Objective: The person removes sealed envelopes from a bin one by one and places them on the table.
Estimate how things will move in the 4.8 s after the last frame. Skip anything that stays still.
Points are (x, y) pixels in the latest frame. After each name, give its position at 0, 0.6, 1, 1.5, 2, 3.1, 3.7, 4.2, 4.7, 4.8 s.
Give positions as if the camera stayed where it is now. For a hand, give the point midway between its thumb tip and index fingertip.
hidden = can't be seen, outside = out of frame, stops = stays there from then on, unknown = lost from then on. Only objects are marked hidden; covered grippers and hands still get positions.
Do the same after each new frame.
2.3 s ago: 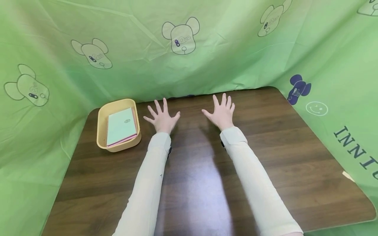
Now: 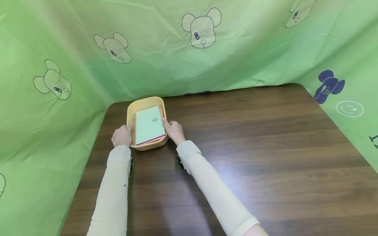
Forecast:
yellow plastic bin: (147, 123) (151, 123) (161, 126) (179, 128) (199, 128) (209, 127) stops
mint green envelope: (150, 125) (150, 125) (150, 125) (150, 125) (150, 125) (150, 125) (150, 125) (203, 124) stops
left hand: (130, 127) (134, 127) (144, 130) (162, 133) (180, 131) (192, 124) stops
right hand: (167, 124) (173, 128) (182, 132) (201, 136) (222, 138) (234, 136) (234, 128) (226, 144) (227, 144) (229, 143)

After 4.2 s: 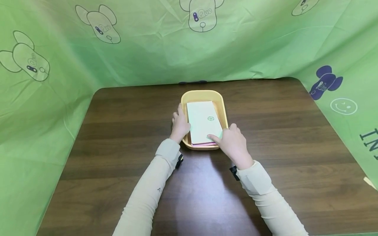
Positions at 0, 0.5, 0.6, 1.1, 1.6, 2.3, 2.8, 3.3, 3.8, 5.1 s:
mint green envelope: (205, 122) (206, 121) (207, 121) (213, 111) (239, 98) (232, 104) stops
pink envelope: hidden hidden hidden (198, 123) (198, 123) (198, 123) (198, 123) (198, 123) (198, 123) (208, 118)
right hand: (221, 138) (223, 138) (225, 137) (238, 121) (255, 111) (249, 119) (253, 117) (254, 114) (229, 120) (228, 128)

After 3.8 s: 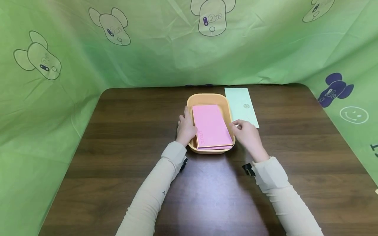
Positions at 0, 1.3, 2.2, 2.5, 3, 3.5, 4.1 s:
pink envelope: (211, 125) (218, 123) (259, 103) (265, 100) (272, 105) stops
right hand: (237, 124) (235, 132) (284, 116) (290, 114) (295, 116) (287, 122) (287, 123)

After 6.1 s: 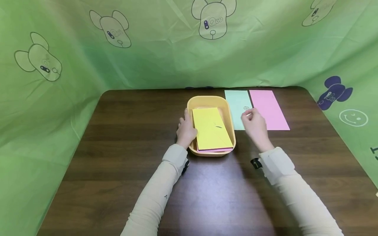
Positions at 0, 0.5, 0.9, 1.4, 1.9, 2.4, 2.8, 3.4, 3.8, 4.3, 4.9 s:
yellow envelope: (211, 128) (211, 128) (211, 128) (211, 128) (211, 127) (222, 129) (246, 133) (259, 155) (256, 162) stops
right hand: (250, 115) (228, 136) (228, 136) (230, 136) (231, 134) (243, 136) (268, 142) (281, 163) (277, 171) (275, 171) (274, 171)

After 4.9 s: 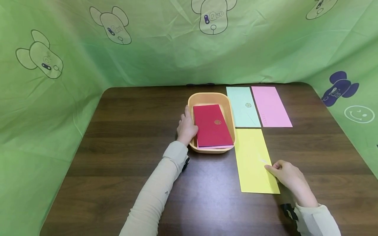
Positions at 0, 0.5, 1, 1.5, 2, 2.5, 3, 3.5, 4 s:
red envelope with gold emblem: (212, 125) (212, 125) (212, 125) (212, 125) (211, 125) (212, 125) (212, 123) (227, 125) (249, 131)
right hand: (275, 169) (277, 167) (258, 142) (231, 131) (226, 136) (226, 135) (231, 130) (247, 129) (271, 138)

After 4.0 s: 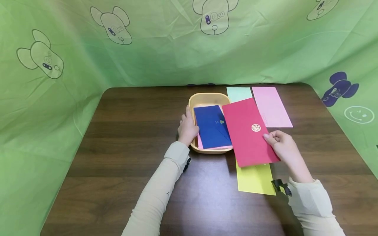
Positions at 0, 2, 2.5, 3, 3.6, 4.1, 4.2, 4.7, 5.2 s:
red envelope with gold emblem: (250, 132) hidden hidden (290, 161) stops

